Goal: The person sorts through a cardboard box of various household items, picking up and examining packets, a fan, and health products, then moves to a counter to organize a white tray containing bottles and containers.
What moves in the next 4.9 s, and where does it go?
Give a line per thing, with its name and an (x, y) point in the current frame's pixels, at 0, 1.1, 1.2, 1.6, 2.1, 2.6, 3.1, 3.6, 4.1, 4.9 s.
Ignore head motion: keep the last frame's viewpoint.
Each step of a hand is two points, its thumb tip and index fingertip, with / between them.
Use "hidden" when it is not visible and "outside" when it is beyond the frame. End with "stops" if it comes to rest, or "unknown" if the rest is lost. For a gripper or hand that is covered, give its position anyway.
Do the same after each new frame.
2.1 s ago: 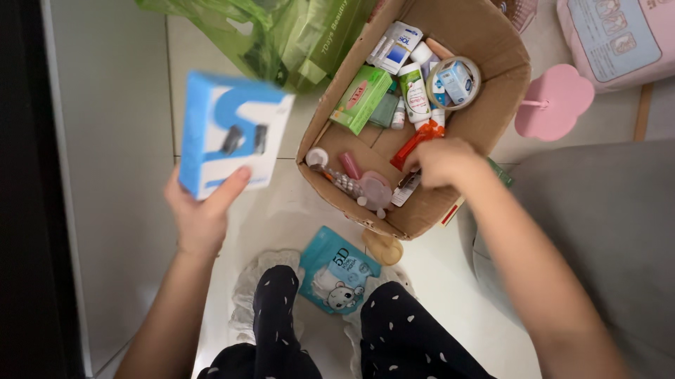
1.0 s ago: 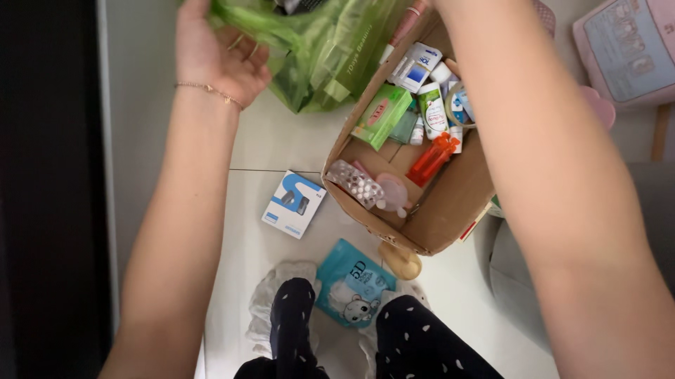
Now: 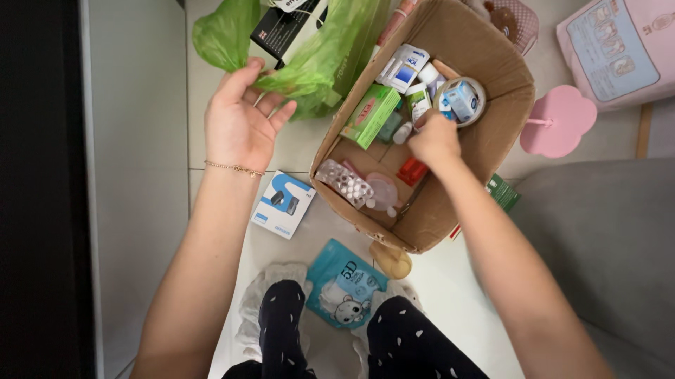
green plastic bag: (293, 53) (282, 69) (278, 71) (278, 82) (279, 86) (285, 81) (290, 65) (281, 56) (294, 55) (298, 61)
silver pill blister pack: (345, 183) (345, 183) (345, 183) (339, 189) (398, 156) (394, 152) (386, 146) stops
clear tape roll: (460, 102) (460, 102) (460, 102) (460, 102) (460, 102) (460, 102) (460, 102) (460, 102) (443, 124) (423, 163)
peach sponge in clear wrapper: (446, 69) (446, 69) (446, 69) (446, 69) (446, 69) (446, 69) (446, 69) (444, 78) (442, 87) (412, 130)
pink translucent teether: (382, 193) (382, 193) (382, 193) (394, 193) (405, 194) (401, 192) (397, 188) (390, 183) stops
left hand: (250, 70)/(257, 64) (265, 74)/(271, 68) (258, 73)/(264, 69) (266, 79)/(273, 72) (270, 84)/(274, 76) (275, 84)/(279, 77) (267, 87)/(272, 79) (261, 89)/(266, 81) (273, 91)/(276, 84) (269, 94)/(272, 88)

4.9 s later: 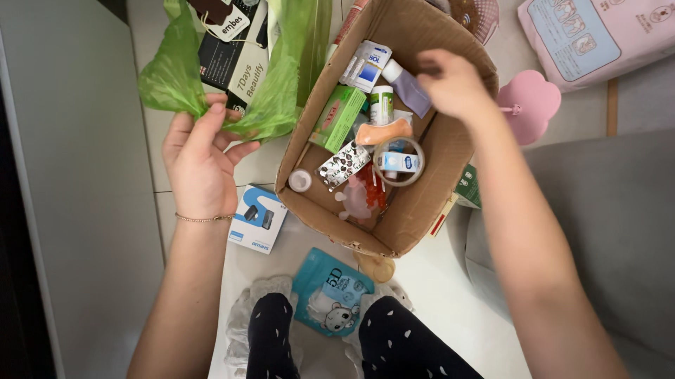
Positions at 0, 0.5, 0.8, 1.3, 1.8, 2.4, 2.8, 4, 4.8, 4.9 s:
green plastic bag: (237, 72) (226, 71) (230, 73) (226, 64) (230, 65) (218, 68) (214, 69) (189, 92) (211, 108) (211, 108)
light green PTU medicine box: (339, 118) (339, 118) (339, 118) (339, 118) (339, 118) (339, 118) (339, 118) (339, 118) (390, 95) (422, 115)
lavender tube with white cap: (408, 88) (406, 104) (413, 107) (412, 116) stops
white plastic clip: hidden hidden hidden hidden hidden (373, 79) (375, 50) (244, 50) stops
left hand: (215, 109)/(218, 101) (209, 116)/(212, 105) (212, 115)/(214, 106) (209, 119)/(212, 110) (213, 117)/(217, 110) (209, 119)/(213, 111) (206, 120)/(210, 112) (214, 121)/(220, 112) (232, 166)/(197, 145) (267, 184)/(250, 166)
right hand: (421, 79)/(423, 51) (395, 114)/(399, 86) (408, 108)/(412, 72) (357, 88)/(362, 60) (352, 94)/(351, 70) (381, 76)/(381, 80) (404, 53)/(390, 50) (387, 96)/(388, 74) (410, 107)/(414, 92) (439, 131)/(449, 112)

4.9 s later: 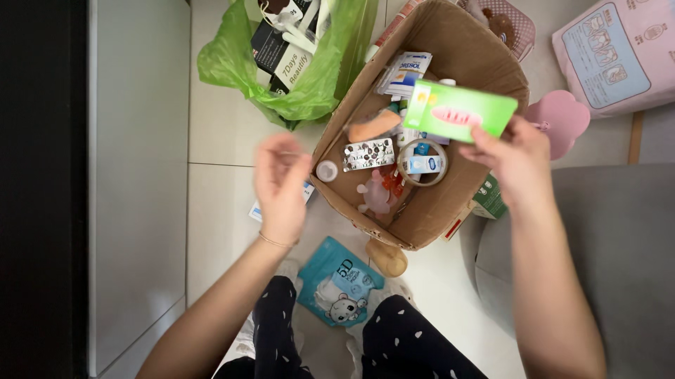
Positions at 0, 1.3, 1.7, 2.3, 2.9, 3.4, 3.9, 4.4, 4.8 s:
light green PTU medicine box: (459, 114) (431, 236) (448, 204) (471, 167) (487, 154) (470, 157) (376, 186) (351, 172) (343, 182)
silver pill blister pack: (368, 154) hidden (382, 150) (358, 111) (292, 6) (384, 188) (400, 157) (370, 144) (357, 153)
left hand: (306, 159)/(293, 141) (376, 159)/(378, 155) (364, 162)/(368, 158) (382, 146)/(379, 140) (269, 23)/(276, 19) (370, 181)/(370, 141) (376, 185)/(377, 169) (352, 186)/(352, 164) (346, 171)/(349, 157)
right hand: (471, 132)/(482, 116) (450, 252)/(449, 219) (459, 230)/(466, 199) (475, 197)/(486, 172) (490, 183)/(500, 167) (469, 187)/(504, 170) (401, 230)/(410, 211) (379, 214)/(388, 196) (369, 218)/(390, 205)

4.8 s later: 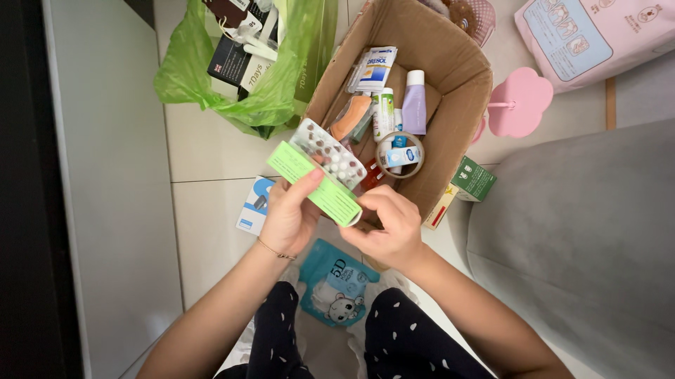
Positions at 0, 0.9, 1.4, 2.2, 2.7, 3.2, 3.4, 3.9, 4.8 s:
light green PTU medicine box: (314, 184) (336, 153) (335, 160) (330, 165) (322, 161) (336, 183) (335, 177) (343, 163) (352, 165)
silver pill blister pack: (329, 154) (348, 114) (354, 122) (342, 122) (339, 124) (366, 144) (433, 133) (351, 270) (378, 251)
left hand: (315, 173)/(320, 159) (332, 133)/(339, 121) (327, 142)/(341, 129) (319, 150)/(335, 131) (299, 138)/(331, 133) (325, 160)/(360, 156) (318, 155)/(355, 153) (321, 146)/(327, 115) (321, 198)/(336, 124)
right hand: (343, 216)/(360, 200) (366, 184)/(396, 196) (362, 195)/(388, 177) (360, 196)/(380, 211) (348, 231)/(372, 218) (397, 163)/(385, 157) (448, 153)/(432, 152) (389, 229)/(385, 224) (400, 224)/(408, 235)

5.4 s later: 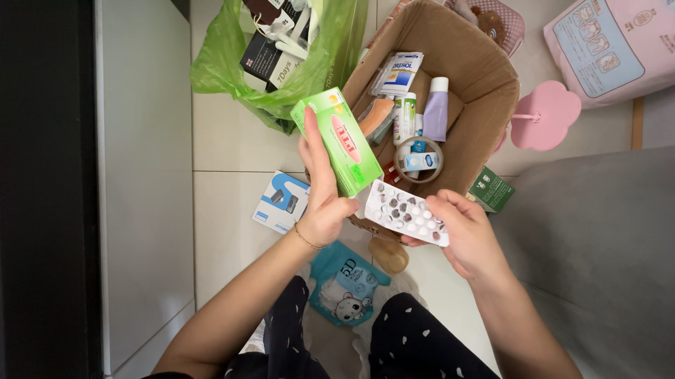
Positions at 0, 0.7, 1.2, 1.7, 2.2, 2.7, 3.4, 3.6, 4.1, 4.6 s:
light green PTU medicine box: (337, 142) (336, 147) (334, 150) (329, 158) (338, 165) (336, 163) (370, 175) (384, 179) (416, 200) (408, 195)
silver pill blister pack: (407, 213) (400, 210) (399, 212) (387, 212) (378, 216) (379, 211) hidden hidden hidden hidden
left hand: (354, 211)/(307, 110) (362, 210)/(309, 124) (364, 215)/(311, 136) (360, 216)/(294, 143) (367, 223)/(305, 152) (363, 222)/(300, 147) (374, 241)/(342, 143) (372, 237)/(366, 140) (393, 232)/(405, 167) (396, 220)/(407, 186)
right hand: (433, 198)/(428, 211) (421, 198)/(422, 212) (424, 197)/(419, 205) (413, 198)/(407, 211) (400, 205)/(383, 212) (389, 221)/(371, 208) (375, 213)/(394, 197) (387, 220)/(408, 211) (422, 229)/(440, 232) (418, 262)/(438, 221)

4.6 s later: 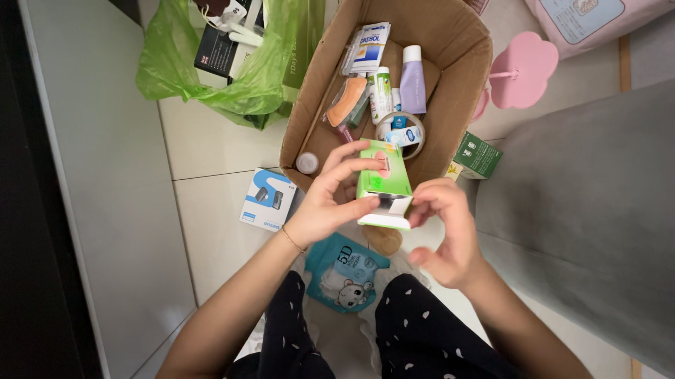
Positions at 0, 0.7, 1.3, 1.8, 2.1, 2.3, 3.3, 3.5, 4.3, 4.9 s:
light green PTU medicine box: (383, 177) (380, 167) (420, 203) (426, 195) (426, 194) (429, 193) (394, 187) (438, 233) (471, 243) (458, 250)
small blue and white carton: (403, 136) (403, 136) (403, 136) (403, 136) (403, 136) (403, 136) (403, 136) (403, 136) (403, 136) (389, 135)
cream box with red and yellow markings: (454, 171) (454, 171) (454, 171) (454, 171) (454, 171) (454, 171) (442, 201) (459, 223) (436, 224) (436, 224)
left hand: (374, 204)/(382, 167) (387, 227)/(381, 163) (412, 246)/(426, 219) (413, 236)/(429, 209) (421, 234)/(430, 219) (420, 235)/(429, 226) (387, 224)/(393, 216) (424, 275)/(438, 252) (455, 286)/(478, 236) (394, 222)/(399, 209)
right hand: (401, 244)/(417, 199) (404, 209)/(407, 201) (429, 246)/(424, 230) (419, 245)/(424, 229) (427, 241)/(429, 230) (426, 243)/(429, 234) (423, 212)/(466, 186) (434, 232)/(475, 210) (460, 259)/(490, 237) (407, 141)/(404, 131)

